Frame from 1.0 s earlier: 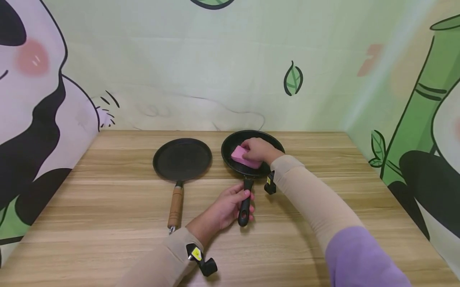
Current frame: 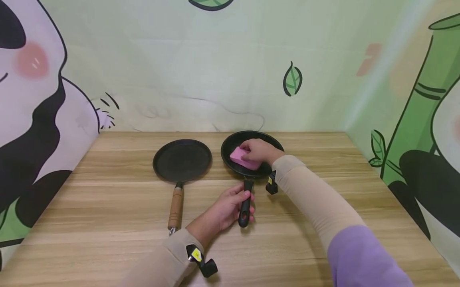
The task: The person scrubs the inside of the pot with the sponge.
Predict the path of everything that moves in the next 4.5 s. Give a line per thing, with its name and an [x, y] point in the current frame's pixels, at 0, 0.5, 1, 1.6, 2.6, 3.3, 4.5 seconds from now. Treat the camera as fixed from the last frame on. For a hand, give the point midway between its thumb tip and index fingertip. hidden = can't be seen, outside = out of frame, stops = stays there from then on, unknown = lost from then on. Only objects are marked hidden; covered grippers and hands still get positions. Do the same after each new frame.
pink sponge: [244, 159] [243, 159] [242, 160] [240, 165] [250, 161] [250, 162] [284, 140]
left hand: [247, 186] [248, 186] [240, 185] [233, 185] [224, 190] [224, 189] [253, 187]
right hand: [238, 152] [236, 152] [235, 153] [233, 160] [245, 157] [244, 158] [276, 137]

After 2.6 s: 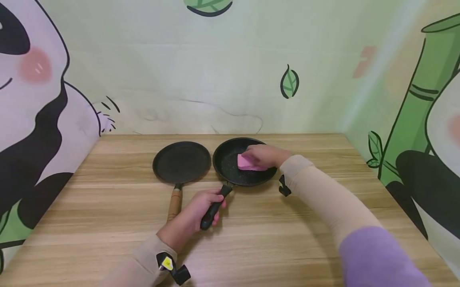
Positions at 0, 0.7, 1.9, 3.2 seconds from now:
pink sponge: [249, 163] [248, 164] [282, 142] [291, 153]
black frying pan with black handle: [243, 165] [244, 165] [253, 161] [253, 160]
left hand: [223, 191] [223, 190] [251, 188] [255, 186]
right hand: [244, 159] [243, 159] [275, 139] [281, 148]

